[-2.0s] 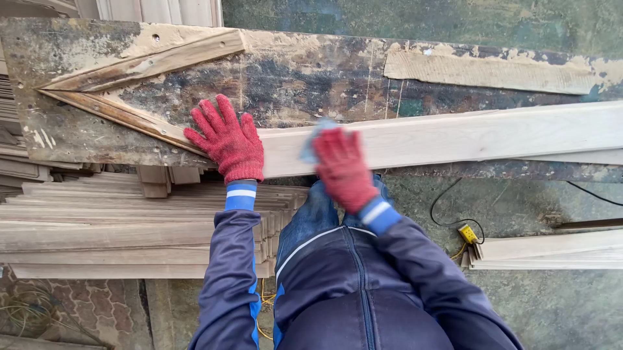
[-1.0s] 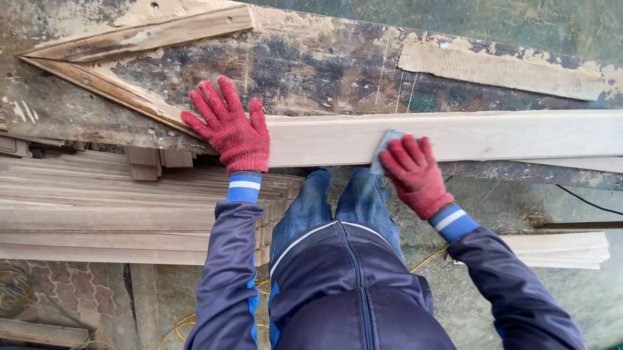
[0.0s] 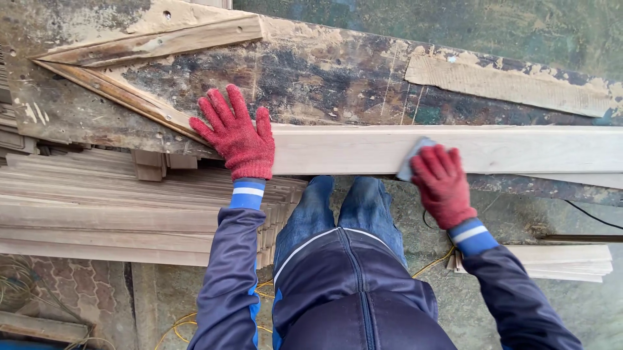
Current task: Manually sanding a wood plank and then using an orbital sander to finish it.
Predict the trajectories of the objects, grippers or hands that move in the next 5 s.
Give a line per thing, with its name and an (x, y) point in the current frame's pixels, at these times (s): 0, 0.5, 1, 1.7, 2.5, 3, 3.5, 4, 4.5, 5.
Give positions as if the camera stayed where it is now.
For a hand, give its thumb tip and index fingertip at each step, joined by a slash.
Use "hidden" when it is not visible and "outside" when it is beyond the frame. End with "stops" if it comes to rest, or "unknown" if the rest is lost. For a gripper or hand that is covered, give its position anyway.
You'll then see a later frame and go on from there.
long pale wood plank: (467, 150) (472, 140) (457, 149) (446, 182) (439, 178) (430, 180) (435, 177) (398, 204) (419, 190) (443, 185)
blue-grey sandpaper piece: (419, 159) (310, 148) (417, 144) (338, 160) (270, 175) (275, 180) (272, 181) (271, 168) (246, 189) (251, 189)
left hand: (266, 109)/(231, 88) (260, 113)/(227, 92) (261, 115)/(229, 94) (223, 156)/(208, 150) (276, 176)/(278, 174) (273, 176)/(273, 174) (266, 173)/(274, 171) (361, 218)/(360, 226) (393, 196)/(372, 159) (392, 191)/(390, 161)
right hand: (409, 176)/(411, 158) (304, 165)/(298, 140) (402, 155)/(419, 130) (331, 181)/(325, 154) (271, 186)/(257, 172) (277, 197)/(268, 176) (274, 202)/(259, 184) (276, 183)/(259, 166) (252, 210)/(228, 196) (253, 207)/(233, 192)

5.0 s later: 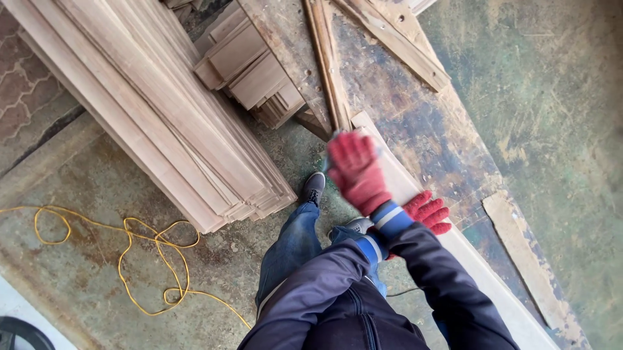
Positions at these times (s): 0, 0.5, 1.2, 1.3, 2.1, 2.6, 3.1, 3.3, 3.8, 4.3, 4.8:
long pale wood plank: (462, 262) (471, 256) (466, 259) (469, 265) (452, 259) (473, 258) (472, 250) (470, 250) (467, 252) (456, 252) (462, 248)
blue-grey sandpaper piece: (343, 149) (383, 161) (399, 189) (388, 167) (417, 204) (401, 175) (425, 218) (401, 186) (405, 190) (451, 260) (370, 154)
left hand: (416, 239)/(436, 219) (396, 267)/(397, 261) (363, 122)/(357, 92) (363, 120)/(353, 93) (338, 146)/(331, 151) (387, 115)/(387, 86) (390, 110)/(392, 80) (390, 110)/(390, 80) (377, 116)/(396, 84) (373, 121)/(382, 67) (372, 110)/(377, 72)
right hand: (325, 162)/(328, 138) (370, 179)/(377, 151) (378, 190)/(395, 171) (367, 169)/(381, 150) (396, 209)/(415, 193) (378, 179)/(400, 161) (407, 223)/(414, 205) (379, 190)/(385, 171) (389, 197)/(387, 176) (431, 261)/(445, 247) (348, 157)/(347, 139)

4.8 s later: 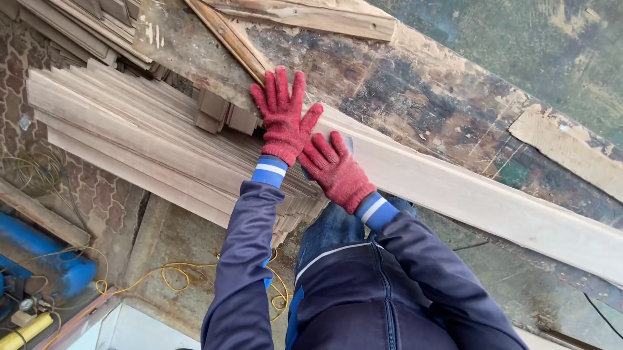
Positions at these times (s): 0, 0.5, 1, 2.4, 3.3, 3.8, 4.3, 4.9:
long pale wood plank: (487, 204) (480, 204) (481, 208) (488, 210) (535, 211) (533, 206) (534, 208) (523, 203)
blue-grey sandpaper piece: (328, 155) (342, 158) (344, 159) (397, 189) (552, 223) (553, 221) (496, 182) (495, 193)
left hand: (323, 107)/(301, 74) (323, 107)/(296, 73) (322, 107)/(297, 73) (322, 104)/(297, 70) (347, 114)/(356, 77) (436, 139)/(425, 108) (431, 140)/(424, 110) (427, 136)/(421, 109)
right hand: (307, 169)/(299, 153) (326, 172)/(313, 153) (328, 174)/(316, 150) (385, 195)/(375, 177) (540, 221)/(566, 207) (536, 220)/(547, 204) (470, 195)/(472, 174) (471, 208)/(461, 196)

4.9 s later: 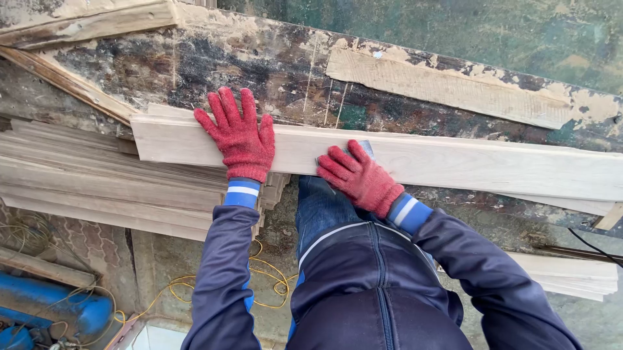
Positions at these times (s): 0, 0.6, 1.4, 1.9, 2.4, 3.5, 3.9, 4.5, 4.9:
long pale wood plank: (389, 159) (379, 162) (376, 161) (369, 153) (371, 152) (373, 158) (373, 153) (389, 157) (386, 151)
blue-grey sandpaper piece: (353, 157) (320, 159) (347, 171) (280, 157) (266, 157) (302, 165) (375, 174) (410, 172) (369, 159)
left hand: (269, 116)/(246, 91) (269, 116)/(247, 91) (245, 114)/(201, 81) (224, 112)/(196, 78) (215, 113)/(187, 76) (217, 113)/(188, 77) (212, 112)/(184, 77) (217, 112)/(190, 77) (319, 118)/(307, 85)
right hand: (332, 179)/(319, 169) (302, 182)/(286, 174) (324, 185)/(315, 169) (259, 169)/(247, 157) (238, 168)/(219, 156) (280, 176)/(260, 161) (350, 180)/(349, 167) (380, 172)/(389, 153) (331, 170)/(335, 150)

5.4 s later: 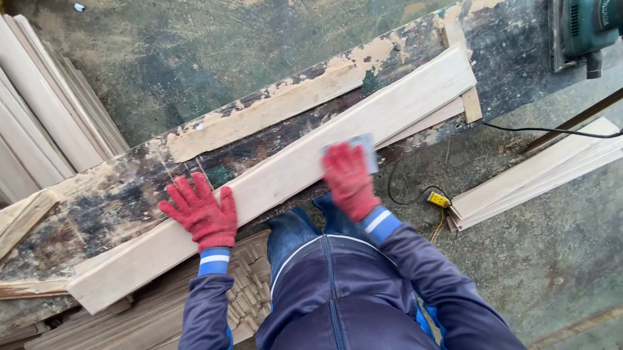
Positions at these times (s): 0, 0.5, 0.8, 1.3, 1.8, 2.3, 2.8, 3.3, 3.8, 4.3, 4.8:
long pale wood plank: (282, 175) (279, 177) (280, 175) (269, 183) (269, 180) (273, 180) (273, 177) (286, 174) (284, 174) (281, 174) (276, 169)
blue-grey sandpaper piece: (353, 155) (443, 95) (381, 132) (424, 113) (448, 96) (471, 62) (369, 98) (385, 90) (375, 102) (326, 134) (328, 155)
right hand: (322, 175)/(320, 153) (419, 100)/(431, 81) (356, 150)/(352, 127) (405, 121)/(412, 97) (447, 80)/(462, 65) (471, 42)/(496, 22) (342, 116)/(349, 80) (356, 102)/(372, 66) (348, 119)/(358, 85) (291, 149)/(299, 111) (320, 191)/(314, 161)

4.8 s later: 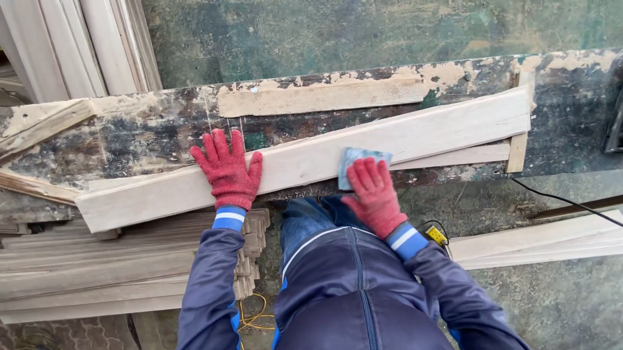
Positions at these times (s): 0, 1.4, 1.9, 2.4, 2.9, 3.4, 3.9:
long pale wood plank: (307, 161) (291, 164) (297, 165) (287, 163) (303, 158) (304, 160) (300, 165)
blue-grey sandpaper piece: (362, 166) (465, 138) (320, 173) (304, 164) (500, 129) (440, 140) (361, 158)
left hand: (260, 154)/(236, 132) (261, 154)/(236, 131) (265, 153)/(238, 131) (266, 152)/(239, 127) (271, 147)/(244, 123) (331, 127)/(297, 113) (327, 133)/(295, 117)
right hand: (341, 197)/(347, 168) (446, 150)/(450, 135) (310, 194)/(307, 177) (290, 183)/(286, 167) (482, 142)/(493, 127) (425, 160)/(423, 146) (352, 173)/(348, 165)

